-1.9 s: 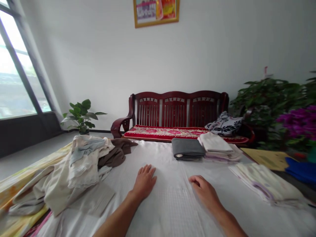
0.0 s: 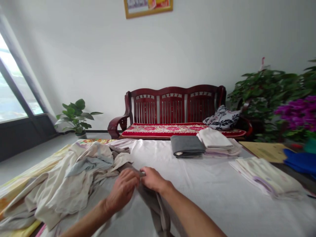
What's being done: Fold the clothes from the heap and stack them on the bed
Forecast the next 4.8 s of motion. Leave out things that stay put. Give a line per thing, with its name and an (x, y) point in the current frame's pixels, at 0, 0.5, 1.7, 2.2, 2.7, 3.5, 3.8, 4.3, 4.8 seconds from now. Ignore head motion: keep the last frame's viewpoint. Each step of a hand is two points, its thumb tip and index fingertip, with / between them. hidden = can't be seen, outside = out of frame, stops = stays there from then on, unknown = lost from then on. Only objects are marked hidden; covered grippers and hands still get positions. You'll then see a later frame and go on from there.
brown child's trousers: (151, 197) (165, 159) (181, 178) (178, 189) (175, 197) (175, 200) (177, 200) (179, 196) (177, 187)
left hand: (133, 182)/(138, 186) (94, 154)/(95, 147) (180, 191)/(180, 177) unknown
right hand: (141, 179)/(139, 173) (197, 146)/(191, 148) (184, 166)/(183, 165) unknown

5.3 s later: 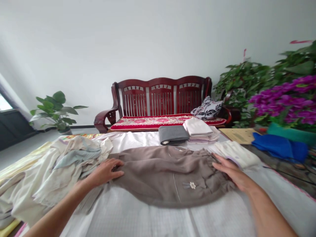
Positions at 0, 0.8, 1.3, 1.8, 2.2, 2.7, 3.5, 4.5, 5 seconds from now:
brown child's trousers: (165, 176) (163, 189) (162, 187) (161, 186) (162, 186) (160, 186) (166, 193) (162, 162) (164, 159)
left hand: (121, 173)/(123, 166) (112, 164)/(110, 169) (113, 154)/(116, 153) (127, 159)/(128, 151) (117, 172)/(118, 171) (114, 180)/(110, 185) (77, 224)/(95, 209) (103, 154)/(104, 154) (118, 143)/(115, 147)

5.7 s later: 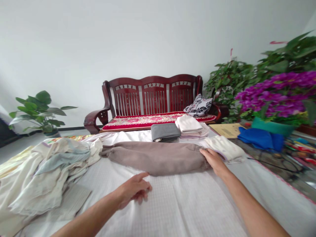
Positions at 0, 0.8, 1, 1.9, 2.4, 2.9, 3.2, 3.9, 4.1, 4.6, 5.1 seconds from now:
brown child's trousers: (157, 158) (160, 162) (159, 163) (156, 162) (152, 168) (152, 168) (152, 168) (152, 168) (153, 168) (152, 154) (158, 168)
left hand: (151, 184)/(152, 177) (162, 173)/(157, 178) (155, 181)/(155, 186) (114, 154)/(113, 154) (141, 168)/(142, 158) (141, 170)/(142, 158) (140, 170)/(141, 158) (137, 187)/(133, 181) (120, 182)/(121, 181) (106, 162)/(111, 158) (109, 149)/(109, 153)
right hand: (200, 149)/(201, 155) (203, 150)/(204, 154) (204, 150)/(204, 154) (201, 143)/(200, 140) (158, 174)/(156, 160) (161, 178)/(158, 164) (161, 178)/(158, 164) (189, 162)/(183, 164) (200, 174)/(185, 168) (192, 151)/(188, 150) (197, 144)/(197, 148)

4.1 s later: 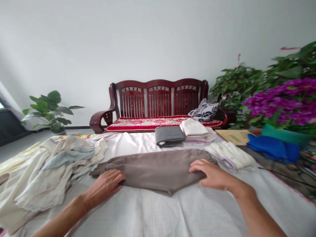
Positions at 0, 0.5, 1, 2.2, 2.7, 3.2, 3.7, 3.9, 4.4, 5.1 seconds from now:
brown child's trousers: (157, 171) (156, 157) (162, 172) (162, 176) (161, 175) (162, 171) (158, 175) stops
left hand: (123, 183)/(124, 183) (110, 162)/(115, 158) (113, 149)/(113, 152) (132, 160)/(131, 160) (133, 159)/(130, 161) (130, 157)/(132, 156) (131, 184)/(138, 170) (130, 185)/(138, 170) (130, 183)/(136, 171) (121, 172)/(125, 165)
right hand: (207, 181)/(190, 173) (198, 157)/(194, 155) (204, 148)/(204, 153) (198, 160)/(197, 158) (203, 158)/(204, 156) (202, 159)/(204, 154) (184, 172)/(183, 160) (186, 170)/(184, 160) stops

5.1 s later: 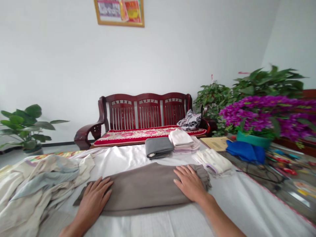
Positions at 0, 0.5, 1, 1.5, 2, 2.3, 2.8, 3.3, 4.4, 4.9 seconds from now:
brown child's trousers: (146, 187) (146, 187) (146, 187) (145, 190) (144, 189) (144, 189) (148, 185) (160, 185) (166, 186) (174, 181)
left hand: (108, 191)/(113, 183) (109, 190)/(113, 184) (97, 182)/(99, 177) (95, 184)/(87, 178) (91, 182)/(91, 178) (88, 181)/(91, 177) (98, 184)/(102, 178) (121, 165)/(125, 164) (138, 177)/(134, 168) (148, 168)/(150, 166)
right hand: (175, 180)/(173, 172) (176, 180)/(173, 171) (176, 180)/(174, 171) (175, 180)/(173, 171) (175, 180)/(173, 171) (163, 184)/(160, 170) (148, 207)/(142, 190) (147, 208)/(142, 194) (157, 191)/(155, 173) (163, 195)/(160, 173)

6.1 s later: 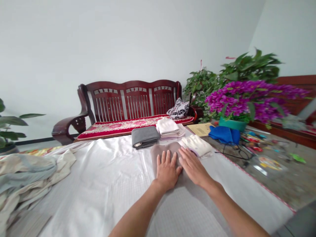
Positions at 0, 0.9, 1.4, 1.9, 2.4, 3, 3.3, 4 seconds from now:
brown child's trousers: (170, 159) (166, 149) (145, 128) (145, 131) stops
left hand: (181, 166)/(176, 153) (157, 146)/(153, 142) (138, 129)/(135, 125) (145, 132)/(146, 130) (130, 132)/(130, 129) (120, 167)/(117, 159) (115, 173)/(114, 164) (107, 175)/(108, 167)
right hand: (182, 159)/(178, 150) (178, 144)/(176, 140) (155, 123)/(156, 120) (147, 128)/(148, 125) (148, 125)/(149, 124) (141, 172)/(140, 163) (143, 171)/(141, 163) (145, 171)/(143, 164)

